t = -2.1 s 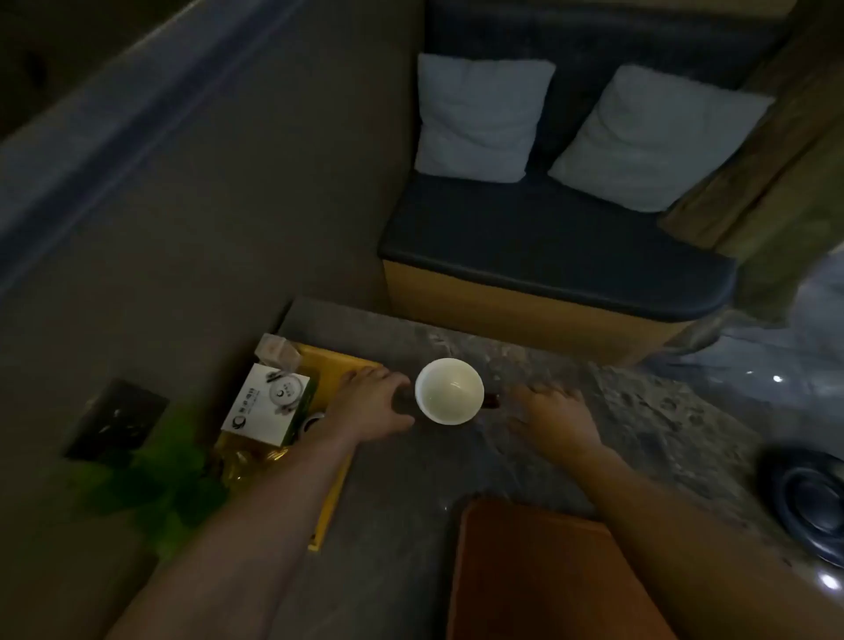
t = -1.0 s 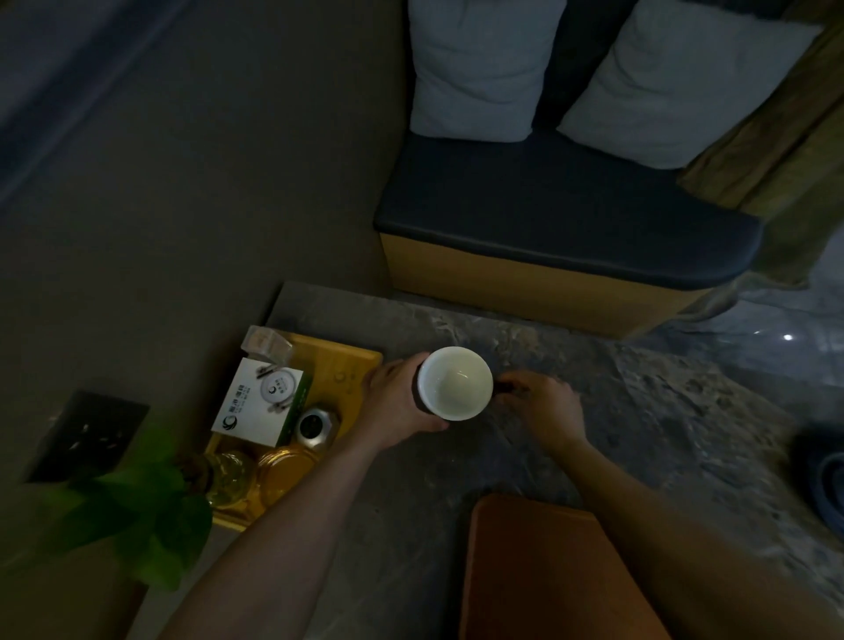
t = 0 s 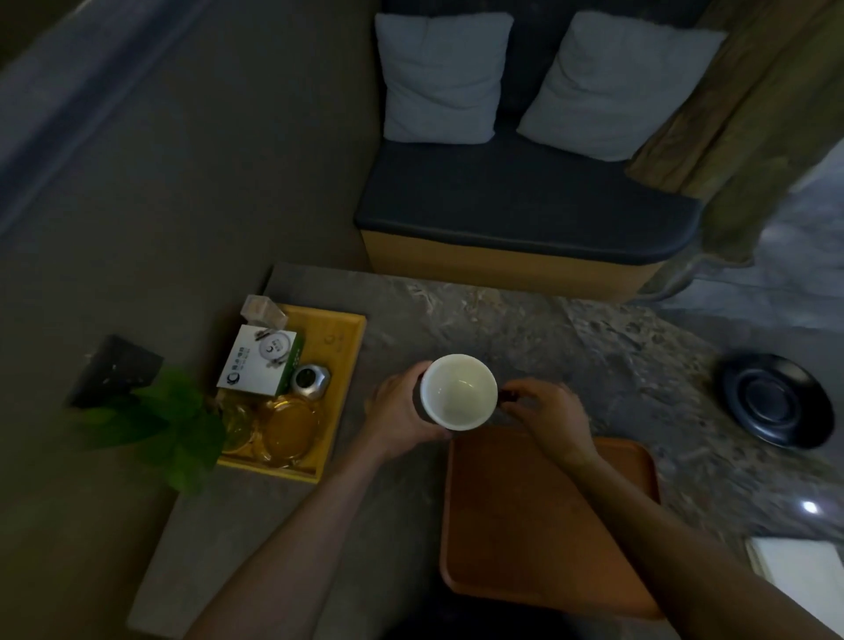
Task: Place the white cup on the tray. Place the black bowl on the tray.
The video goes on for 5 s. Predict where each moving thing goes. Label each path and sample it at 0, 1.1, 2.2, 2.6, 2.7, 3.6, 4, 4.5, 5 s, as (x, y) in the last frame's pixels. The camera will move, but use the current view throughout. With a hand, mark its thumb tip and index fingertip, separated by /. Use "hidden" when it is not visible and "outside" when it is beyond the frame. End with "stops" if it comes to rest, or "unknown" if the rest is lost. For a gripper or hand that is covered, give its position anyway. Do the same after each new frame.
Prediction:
white cup with dark handle: (459, 393) (486, 460) (482, 454) (475, 443) stops
left hand: (465, 428)/(444, 362) (464, 495)/(468, 416) (463, 489)/(442, 443) (512, 552)/(504, 528) (545, 580)/(539, 552) (746, 609)/(746, 583) (732, 500)/(723, 481) (727, 411)/(710, 384) (728, 411)/(731, 349)
right hand: (504, 405)/(500, 393) (524, 496)/(525, 479) (533, 495)/(530, 480) (617, 567)/(615, 551) (653, 599)/(650, 586) outside outside outside (801, 452)/outside

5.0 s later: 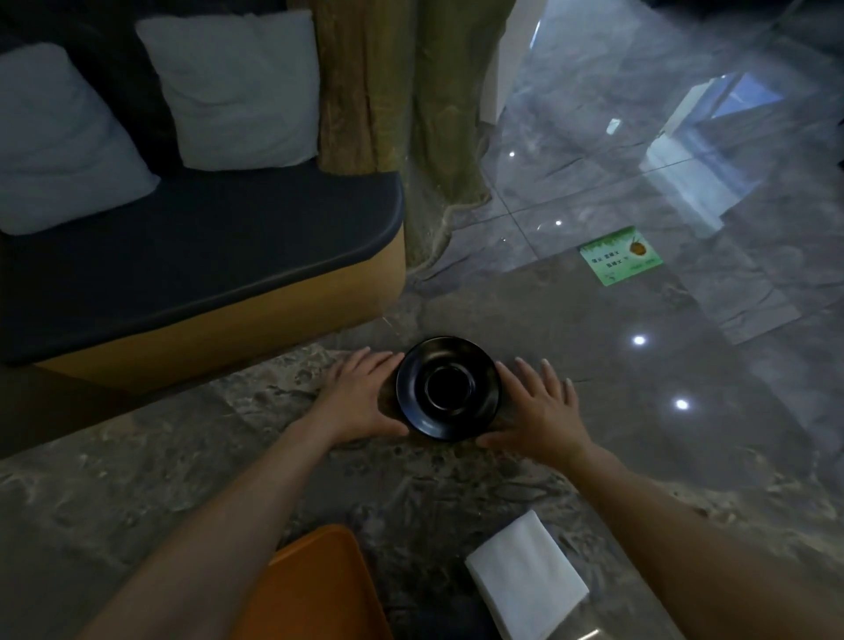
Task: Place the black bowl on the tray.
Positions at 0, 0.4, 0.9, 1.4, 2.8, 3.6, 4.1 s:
shallow black bowl: (448, 387) (448, 387) (450, 391) (449, 423) outside outside outside
left hand: (409, 428)/(400, 352) (418, 431)/(404, 344) (421, 438)/(405, 348) (429, 486)/(394, 379) outside outside outside
right hand: (476, 437)/(499, 361) (467, 438)/(500, 357) (468, 446)/(497, 359) (477, 487)/(500, 377) outside outside/(343, 608) outside/(346, 586)

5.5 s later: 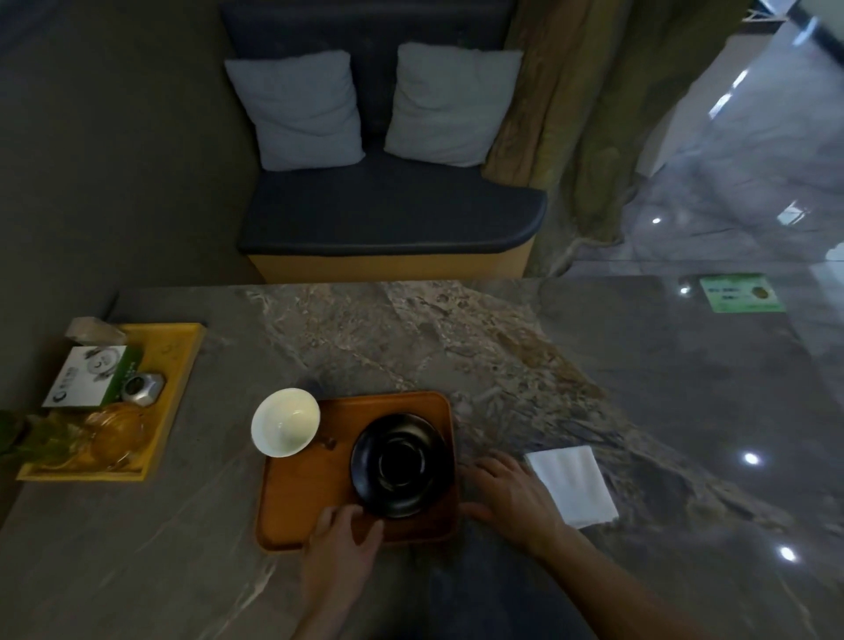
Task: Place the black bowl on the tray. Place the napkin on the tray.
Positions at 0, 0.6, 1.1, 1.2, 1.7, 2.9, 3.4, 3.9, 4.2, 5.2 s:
folded white napkin: (574, 486) (574, 486) (572, 488) (573, 489) (581, 499) (433, 521) (307, 529) (296, 524) (295, 509) (294, 502)
left hand: (383, 519)/(364, 506) (542, 492)/(518, 467) (549, 484)/(535, 449) (547, 484)/(535, 450) (553, 486)/(543, 468) (386, 485)/(378, 476) (276, 497)/(271, 486) (268, 525)/(261, 485) (268, 508)/(257, 474) (275, 530)/(275, 495)
right hand: (462, 502)/(461, 463) (584, 488)/(572, 445) (599, 487)/(576, 436) (599, 486)/(577, 435) (599, 480)/(599, 463) (457, 471)/(459, 467) (331, 494)/(343, 477) (321, 520)/(328, 476) (321, 503)/(337, 465) (302, 525)/(324, 469)

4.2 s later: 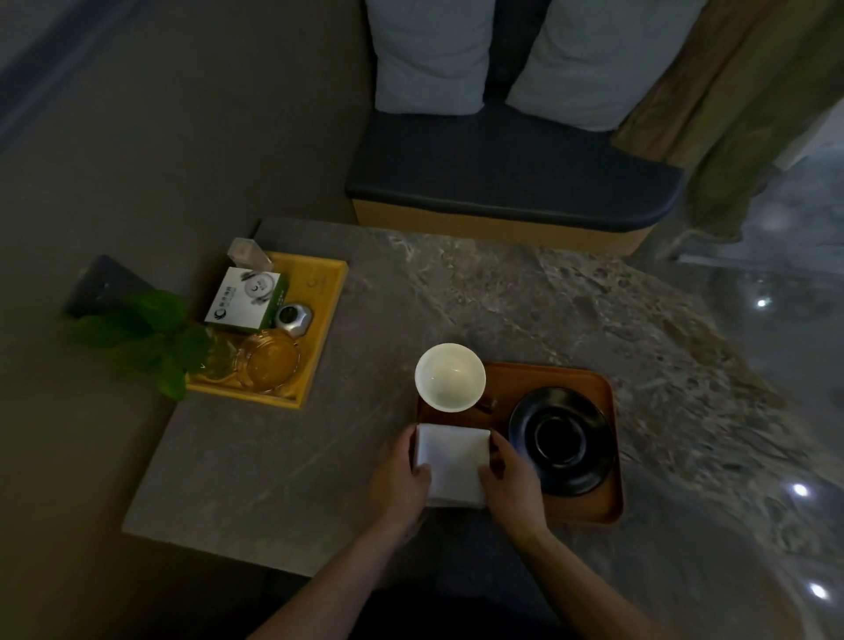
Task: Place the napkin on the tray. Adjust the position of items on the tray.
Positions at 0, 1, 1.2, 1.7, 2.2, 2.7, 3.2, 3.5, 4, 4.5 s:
left hand: (426, 459)/(412, 423) (435, 482)/(431, 447) (436, 482)/(433, 450) (419, 418)/(412, 370) (430, 408)/(434, 338) (450, 417)/(435, 351) (443, 413)/(447, 339) (452, 417)/(448, 342) stops
right hand: (482, 464)/(494, 429) (464, 483)/(486, 431) (467, 486)/(490, 432) (468, 430)/(493, 376) (452, 414)/(481, 352) (468, 410)/(481, 343) (508, 393)/(498, 377) (513, 392)/(503, 377) stops

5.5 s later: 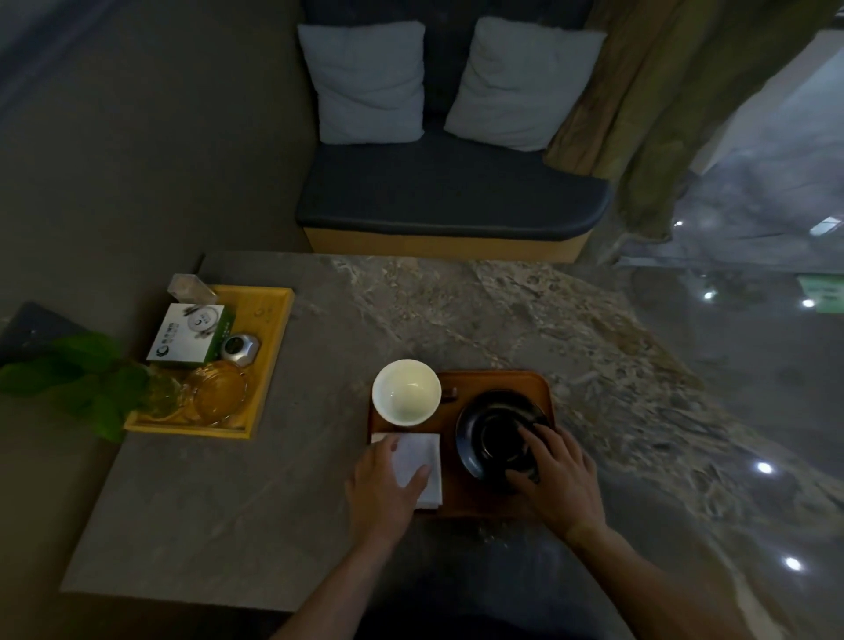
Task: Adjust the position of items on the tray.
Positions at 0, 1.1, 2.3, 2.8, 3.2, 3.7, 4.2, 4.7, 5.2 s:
shallow black bowl: (501, 438) (519, 431) (509, 436) (507, 434) (506, 435) (507, 436) (506, 436) stops
left hand: (431, 463)/(403, 433) (487, 483)/(449, 418) (480, 485)/(444, 422) (482, 481)/(445, 420) (481, 482)/(446, 419) (482, 479)/(447, 417) (481, 481)/(448, 416) (478, 477)/(446, 413) (433, 512)/(416, 454)
right hand: (509, 473)/(524, 430) (524, 484)/(553, 409) (522, 488)/(548, 414) (524, 481)/(547, 411) (526, 484)/(547, 413) (526, 485)/(550, 413) (525, 483)/(551, 413) (522, 485)/(553, 414) (502, 512)/(521, 453)

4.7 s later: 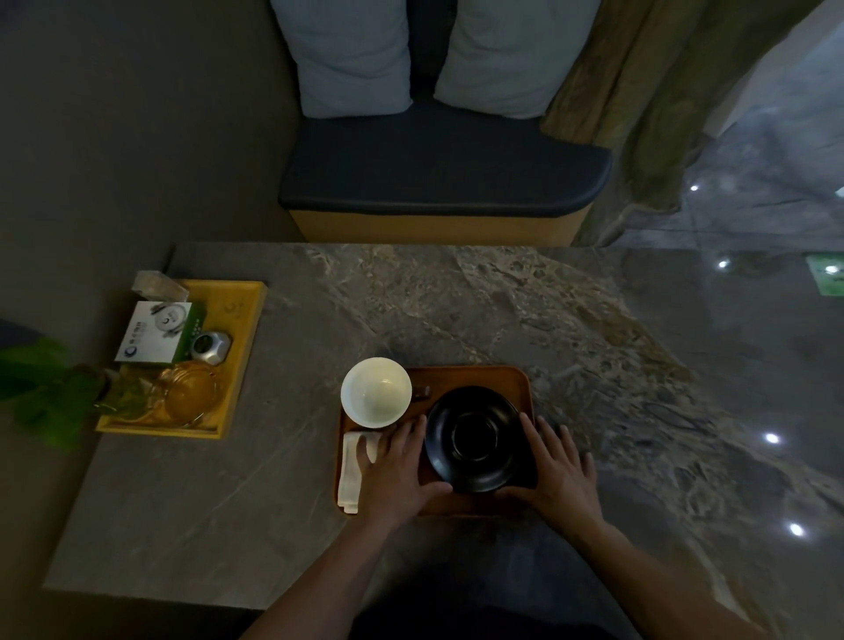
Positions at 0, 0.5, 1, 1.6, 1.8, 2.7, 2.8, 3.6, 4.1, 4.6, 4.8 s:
left hand: (450, 478)/(419, 412) (402, 515)/(387, 455) (358, 514)/(354, 456) (359, 508)/(356, 440) (357, 508)/(358, 440) (356, 506)/(358, 439) (356, 505)/(358, 439) (351, 516)/(360, 442) (353, 519)/(360, 447) (358, 517)/(362, 446) (364, 509)/(365, 445)
right hand: (494, 487)/(529, 413) (471, 516)/(493, 454) (417, 516)/(429, 464) (393, 507)/(402, 446) (393, 509)/(401, 448) (393, 502)/(399, 442) (394, 504)/(398, 441) (396, 516)/(395, 440) stops

